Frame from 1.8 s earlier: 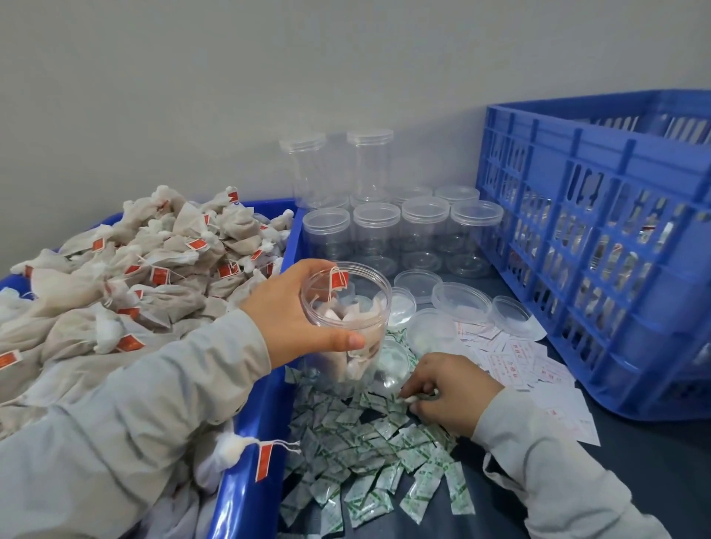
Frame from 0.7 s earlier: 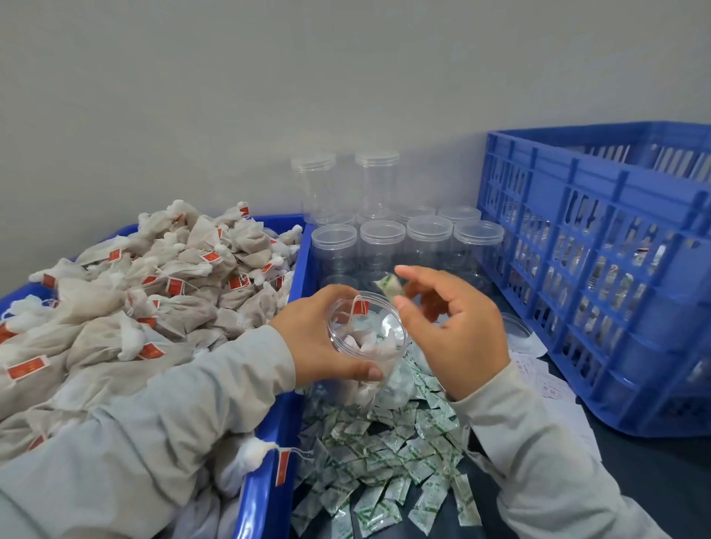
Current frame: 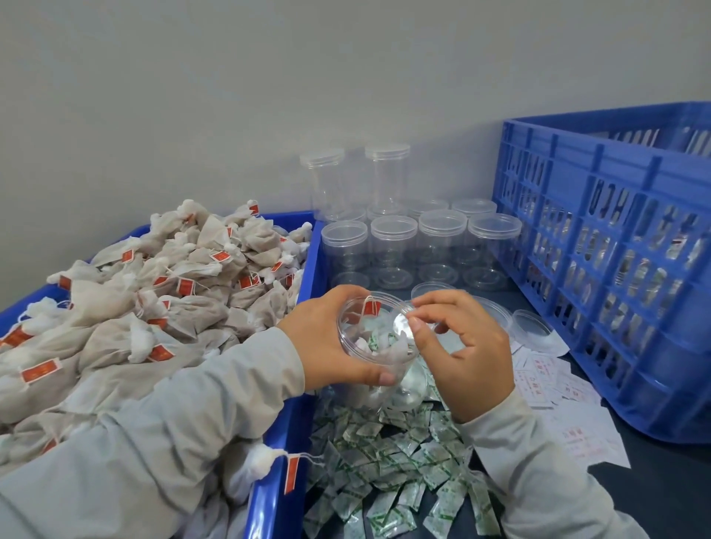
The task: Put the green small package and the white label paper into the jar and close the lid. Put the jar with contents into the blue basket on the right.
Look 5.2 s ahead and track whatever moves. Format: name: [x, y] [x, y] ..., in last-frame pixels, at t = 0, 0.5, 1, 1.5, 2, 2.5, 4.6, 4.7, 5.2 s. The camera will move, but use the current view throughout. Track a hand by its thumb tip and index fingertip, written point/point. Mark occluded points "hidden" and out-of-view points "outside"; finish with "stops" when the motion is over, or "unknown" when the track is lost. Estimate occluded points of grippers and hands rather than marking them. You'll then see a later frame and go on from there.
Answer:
white label paper: hidden [472, 377] [467, 366] [408, 295] [389, 341] [386, 334] hidden hidden hidden
right hand: [415, 313]/[407, 316] [509, 370]/[505, 363] [476, 364]/[482, 373] [427, 298]/[414, 298] [373, 327]/[380, 328] [400, 377]/[385, 343] unknown

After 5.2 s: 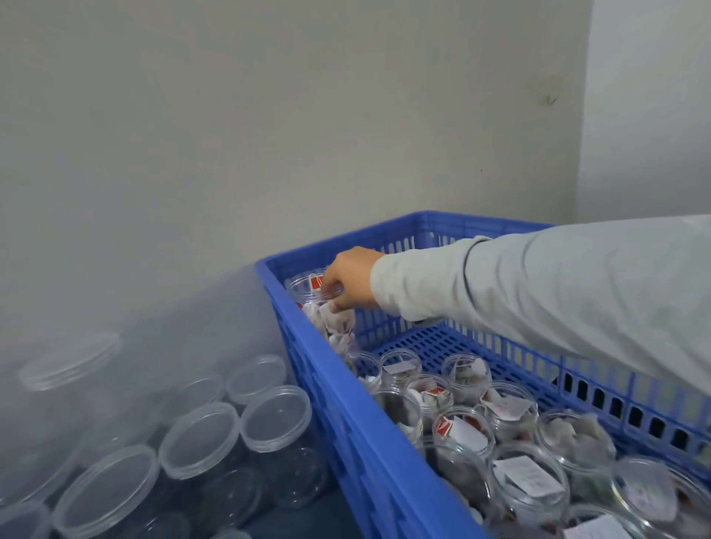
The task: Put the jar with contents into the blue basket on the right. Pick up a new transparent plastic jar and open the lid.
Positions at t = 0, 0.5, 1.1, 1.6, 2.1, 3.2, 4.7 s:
clear plastic jar: [89, 411] [89, 411] [89, 411] hidden hidden outside outside

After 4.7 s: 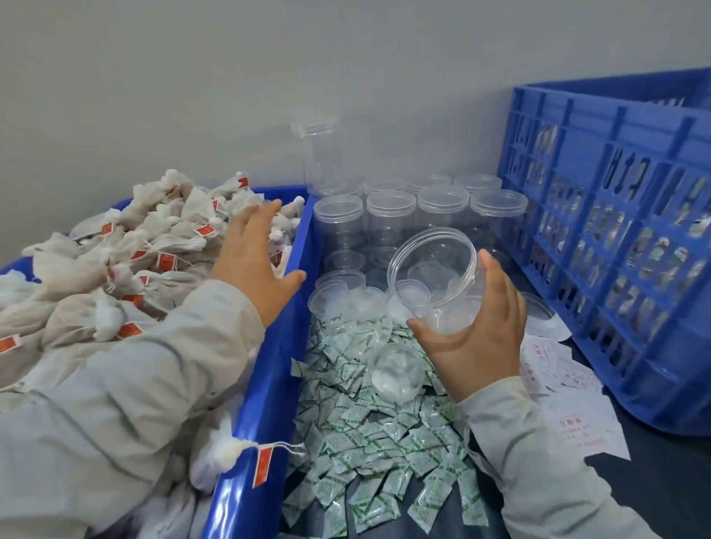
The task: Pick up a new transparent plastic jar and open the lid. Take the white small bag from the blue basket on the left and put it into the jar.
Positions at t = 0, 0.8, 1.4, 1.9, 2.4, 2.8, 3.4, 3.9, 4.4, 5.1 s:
clear plastic jar: [441, 283] [394, 317] [379, 324] [366, 333] [374, 326] [369, 329] [368, 331] [366, 331] [365, 332] [360, 335]
white small bag with red tag: hidden hidden [257, 242] [339, 325] [373, 350] [372, 353] [371, 356] [370, 355] [368, 358] [363, 362]
white small bag with red tag: hidden hidden hidden hidden hidden hidden hidden hidden [253, 314] [295, 220]
left hand: [299, 270]/[277, 198] [268, 308]/[279, 296] [224, 220]/[243, 207] [320, 294]/[348, 293] [244, 246]/[257, 243] [226, 340]/[244, 320] [234, 307]/[223, 308] [216, 254]/[229, 262] [237, 334]/[244, 291] [279, 220]/[282, 220]
right hand: [408, 323]/[478, 253] [353, 367]/[410, 280] [343, 378]/[399, 286] [337, 390]/[380, 295] [339, 388]/[395, 288] [339, 388]/[389, 286] [337, 391]/[384, 292] [336, 392]/[383, 292] [335, 394]/[382, 291] [331, 399]/[375, 296]

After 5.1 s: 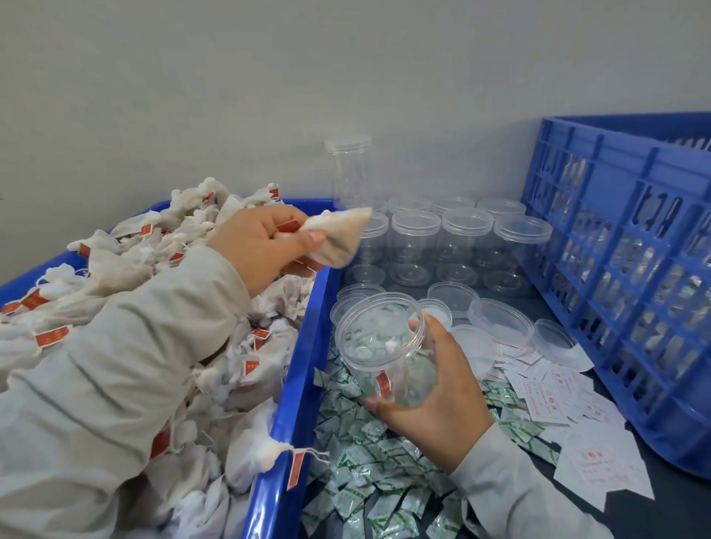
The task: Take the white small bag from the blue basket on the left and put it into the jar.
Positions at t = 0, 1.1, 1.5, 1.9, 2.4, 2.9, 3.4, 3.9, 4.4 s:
clear plastic jar: [388, 350] [382, 359] [377, 363] [376, 364] [375, 364] [375, 364] [374, 364] [378, 363] [378, 375]
white small bag with red tag: [390, 377] [376, 387] [373, 393] [371, 393] [372, 393] [371, 395] [370, 396] [373, 392] [366, 402]
white small bag with red tag: [336, 236] [409, 389] stops
white small bag with red tag: hidden hidden hidden hidden hidden hidden [289, 298] [307, 255] [374, 334]
left hand: [320, 234]/[324, 235] [259, 327]/[276, 310] [257, 351]/[262, 338] [261, 318]/[268, 311] [272, 246]/[270, 250] [291, 282]/[272, 282] [271, 299]/[303, 295] [293, 244]/[292, 251] [369, 323]/[363, 324]
right hand: [359, 411]/[403, 313] [354, 423]/[391, 320] [353, 430]/[387, 326] [353, 432]/[385, 329] [351, 432]/[382, 327] [351, 435]/[383, 326] [350, 435]/[384, 321] [350, 428]/[390, 318] [363, 424]/[387, 327]

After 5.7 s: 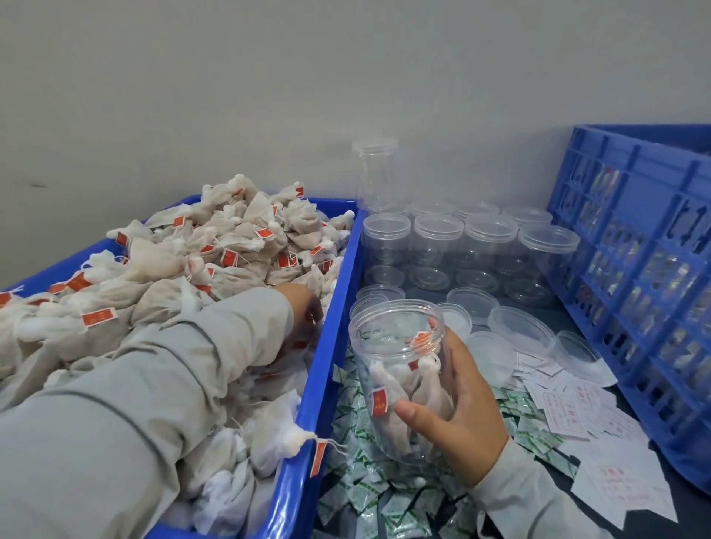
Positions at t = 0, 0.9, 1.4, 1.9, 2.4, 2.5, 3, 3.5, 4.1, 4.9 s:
clear plastic jar: [403, 378] [401, 376] [400, 374] [405, 369] [403, 369] [407, 370] [406, 371] [403, 371] [425, 361] [373, 273]
white small bag with red tag: hidden [389, 311] [391, 363] [397, 362] [396, 362] [399, 363] hidden hidden hidden hidden
white small bag with red tag: hidden hidden hidden hidden [299, 285] [318, 269] [402, 326] [408, 379] [417, 364] [379, 286]
left hand: [313, 323]/[317, 315] [372, 286]/[381, 288] [346, 268]/[365, 274] [284, 341]/[293, 322] [292, 268]/[287, 267] [308, 251]/[305, 254] [387, 309]/[388, 303] [403, 352]/[420, 350] [377, 283]/[373, 282] [392, 255]/[346, 216]
right hand: [385, 405]/[420, 315] [385, 409]/[418, 318] [385, 409]/[418, 320] [383, 406]/[426, 316] [378, 409]/[425, 315] [383, 406]/[427, 317] [387, 407]/[426, 315] [378, 427]/[420, 324] [399, 393]/[448, 312] [417, 398]/[409, 378]

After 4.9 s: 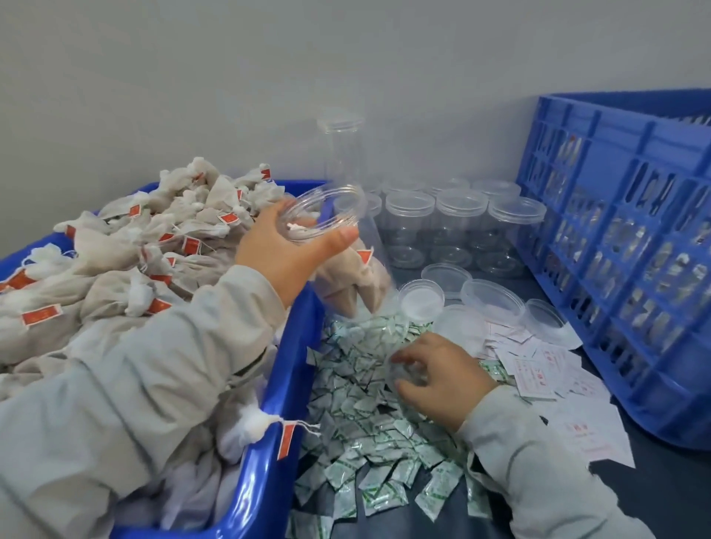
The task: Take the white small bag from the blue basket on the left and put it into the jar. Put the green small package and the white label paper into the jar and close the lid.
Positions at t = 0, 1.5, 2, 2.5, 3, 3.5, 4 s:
clear plastic jar: [339, 251] [379, 345] stops
white small bag with red tag: [347, 264] [377, 337] stops
small green packet: hidden hidden [434, 310] [419, 339] [399, 377] stops
white label paper: hidden hidden hidden hidden [534, 380] [531, 377] [539, 335]
left hand: [356, 231]/[309, 194] [392, 377]/[387, 284] [396, 387]/[389, 284] [389, 384]/[389, 284] [395, 397]/[392, 285] [399, 391]/[391, 282] [393, 383]/[392, 283]
right hand: [392, 374]/[385, 356] [397, 373]/[399, 364] [434, 312]/[432, 307] [482, 300]/[468, 286] [509, 392]/[528, 362] [529, 393]/[528, 358] [550, 338]/[544, 336]

